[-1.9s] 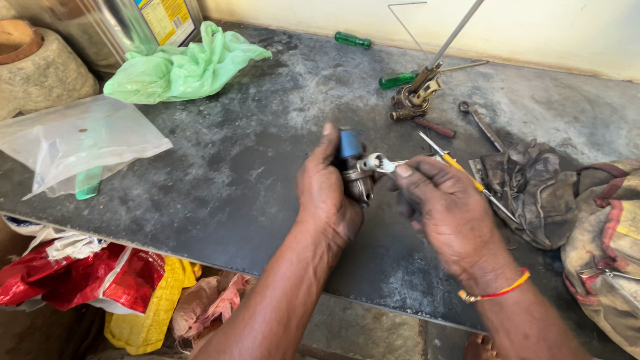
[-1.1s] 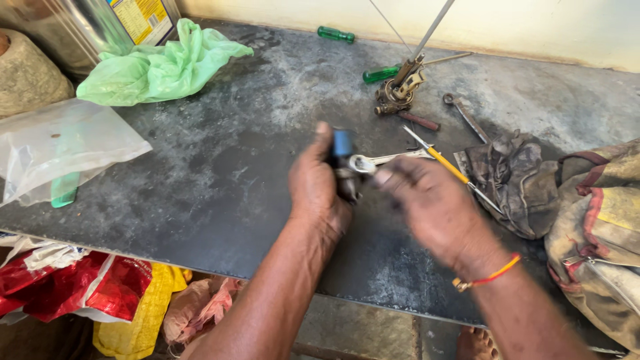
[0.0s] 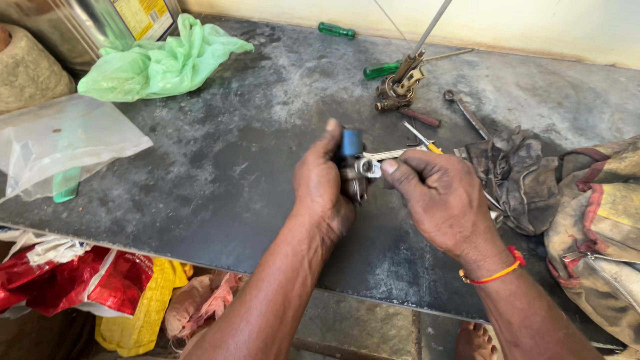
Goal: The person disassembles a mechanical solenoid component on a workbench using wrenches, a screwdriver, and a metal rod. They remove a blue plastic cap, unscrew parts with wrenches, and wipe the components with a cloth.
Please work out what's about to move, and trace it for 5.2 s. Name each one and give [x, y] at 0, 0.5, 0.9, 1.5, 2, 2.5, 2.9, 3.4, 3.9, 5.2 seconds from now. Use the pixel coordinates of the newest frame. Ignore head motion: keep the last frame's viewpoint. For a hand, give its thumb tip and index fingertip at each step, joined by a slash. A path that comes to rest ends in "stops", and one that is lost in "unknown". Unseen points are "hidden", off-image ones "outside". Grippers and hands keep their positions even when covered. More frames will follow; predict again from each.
metal solenoid valve with blue coil: [353, 167] [340, 157] [362, 172] [358, 165] [361, 153] [346, 155] [326, 145] [330, 139] [340, 141] [336, 154]
silver offset ring wrench: [378, 169] [379, 160] [382, 175] [369, 170] [406, 137] [400, 204] [400, 204] [400, 204] [400, 204] [403, 177]
thin yellow-handled screwdriver: [435, 149] [435, 149] [435, 149] [435, 149] [438, 155] [440, 160] [404, 162] [392, 176] [392, 186] [417, 152]
left hand: [330, 118]/[348, 137] [310, 120]/[332, 129] [351, 124]/[361, 141] [339, 116]/[352, 128] [358, 145]/[349, 130] [328, 113]/[340, 115] [307, 105]/[313, 110] [329, 108]/[328, 110] [330, 111]/[338, 111] [336, 126]/[334, 120]
right hand: [388, 166]/[394, 185] [383, 162]/[371, 178] [383, 171]/[390, 164] [392, 174]/[387, 180] [429, 137]/[422, 144] [437, 168]/[452, 157] [421, 175]/[427, 168] [409, 189]/[412, 179] [399, 194]/[407, 188] [408, 189]/[414, 178]

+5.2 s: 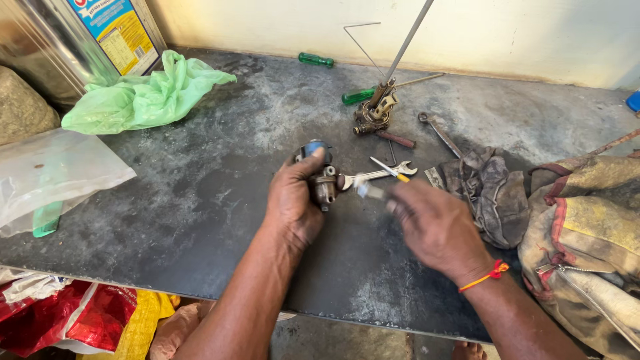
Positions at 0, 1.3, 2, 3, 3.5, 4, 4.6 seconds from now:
metal solenoid valve with blue coil: [321, 176] [343, 187] [352, 153] [282, 147] [336, 184] [373, 193] [375, 193]
silver offset ring wrench: [382, 196] [385, 195] [393, 195] [354, 203] [389, 251] stops
left hand: [320, 149]/[319, 143] [346, 178]/[358, 147] [339, 182]/[333, 114] [291, 147]/[258, 118] [332, 151]/[334, 135] [374, 165]/[372, 142] [373, 167]/[371, 143]
right hand: [390, 206]/[395, 196] [396, 197]/[391, 191] [412, 217]/[401, 176] [380, 228]/[377, 200] [382, 215]/[392, 217] [385, 205]/[377, 227] [380, 209]/[374, 219]

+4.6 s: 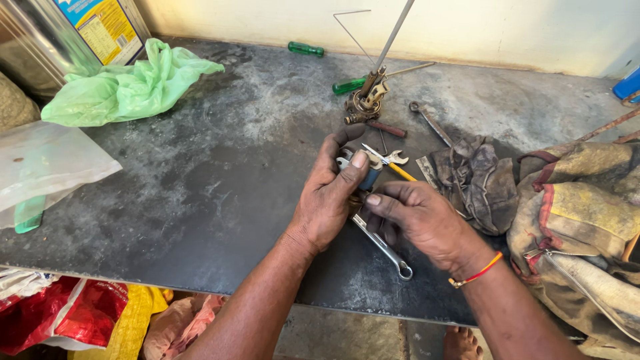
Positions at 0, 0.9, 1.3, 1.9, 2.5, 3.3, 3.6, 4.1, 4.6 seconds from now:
metal solenoid valve with blue coil: [364, 182] [333, 170] [312, 160] [307, 151] [317, 149] [307, 161] [340, 200] [328, 171] [322, 167]
silver offset ring wrench: [381, 243] [381, 243] [384, 202] [356, 235] [361, 242] [376, 194] [414, 196] [342, 228] [393, 193]
left hand: [361, 155]/[360, 131] [303, 135]/[320, 127] [313, 155]/[294, 122] [319, 158]/[278, 112] [330, 163]/[285, 98] [304, 161]/[309, 115] [343, 212]/[356, 152] [333, 163]/[333, 149] [312, 139]/[318, 137]
right hand: [369, 198]/[363, 208] [368, 196]/[376, 205] [381, 195]/[381, 197] [369, 218]/[351, 221] [373, 224]/[352, 228] [394, 199]/[387, 193] [487, 130]/[468, 140] [336, 300]/[320, 292] [383, 219]/[374, 209]

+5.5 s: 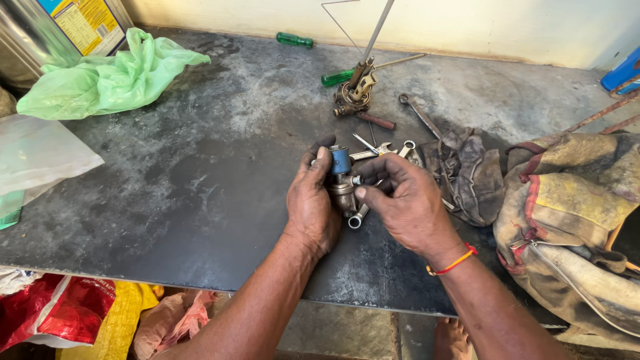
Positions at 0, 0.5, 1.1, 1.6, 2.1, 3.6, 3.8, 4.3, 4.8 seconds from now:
small silver threaded fitting: [357, 180] [357, 182] [356, 183] [356, 186] [365, 181] [352, 201] stops
right hand: [353, 184]/[358, 180] [361, 187]/[366, 184] [358, 191]/[356, 177] [362, 190]/[357, 176] [366, 187]/[365, 175] [352, 208]/[363, 200] [352, 211]/[365, 201] [359, 211]/[360, 198] [358, 211]/[359, 199]

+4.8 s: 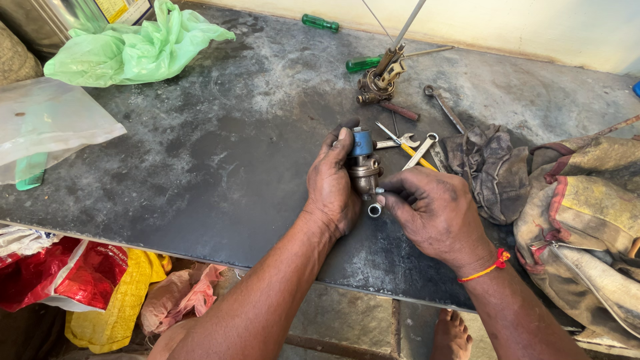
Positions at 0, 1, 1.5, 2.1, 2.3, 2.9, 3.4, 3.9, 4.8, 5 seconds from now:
metal solenoid valve with blue coil: [364, 162] [360, 162] [364, 162] [319, 154] [317, 160] [317, 158] [337, 162] [351, 174] [263, 115] [266, 117]
silver offset ring wrench: [410, 165] [410, 165] [410, 165] [406, 171] [406, 182] [423, 173] [351, 197] [352, 203] [346, 205] [346, 208]
small silver threaded fitting: [379, 190] hidden hidden [327, 177] [327, 177] [327, 177] hidden hidden hidden hidden
left hand: [342, 130]/[358, 122] [340, 131]/[355, 121] [345, 131]/[357, 120] [308, 117]/[321, 128] [306, 123]/[319, 136] [305, 114]/[324, 131] [337, 118]/[350, 137] [357, 130]/[371, 153] [240, 86]/[243, 92] [249, 89]/[249, 94]
right hand: [383, 199]/[386, 186] [370, 197]/[398, 195] [370, 193]/[389, 195] [406, 205]/[389, 187] [408, 189]/[400, 180] [419, 166]/[406, 159] [353, 196]/[386, 202] [361, 203]/[368, 194] [383, 298]/[361, 224] [392, 315]/[359, 264]

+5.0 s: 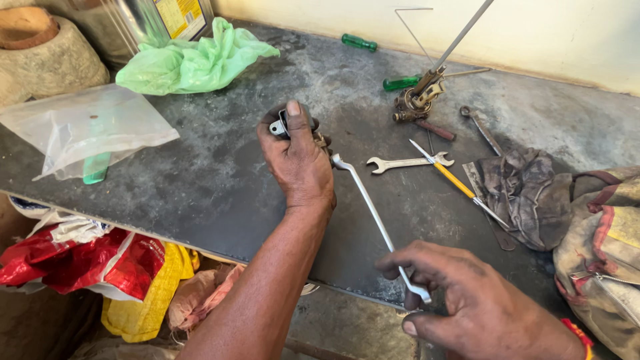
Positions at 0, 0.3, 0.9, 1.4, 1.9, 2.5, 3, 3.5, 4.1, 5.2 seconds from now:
metal solenoid valve with blue coil: [305, 130] [303, 128] [416, 190] [291, 141] [323, 133] [392, 177] [323, 136] [361, 156] [369, 177] [383, 189]
silver offset ring wrench: [378, 220] [375, 229] [475, 197] [366, 173] [378, 226] [440, 197] [375, 217] [404, 220] [404, 208] [400, 210]
left hand: [292, 104]/[290, 109] [300, 103]/[294, 109] [448, 180]/[430, 171] [258, 117]/[280, 123] [342, 121]/[326, 121] [381, 147]/[390, 150] [302, 104]/[316, 115] [345, 114]/[352, 123] [364, 132]/[378, 150] [398, 151]/[398, 168]
right hand: [418, 330]/[386, 276] [406, 328]/[386, 295] [515, 141]/[532, 129] [408, 226]/[421, 190] [382, 280]/[401, 252] [485, 141]/[478, 133] [389, 237]/[388, 254] [410, 217]/[394, 236] [414, 207]/[421, 233] [403, 210]/[427, 224]

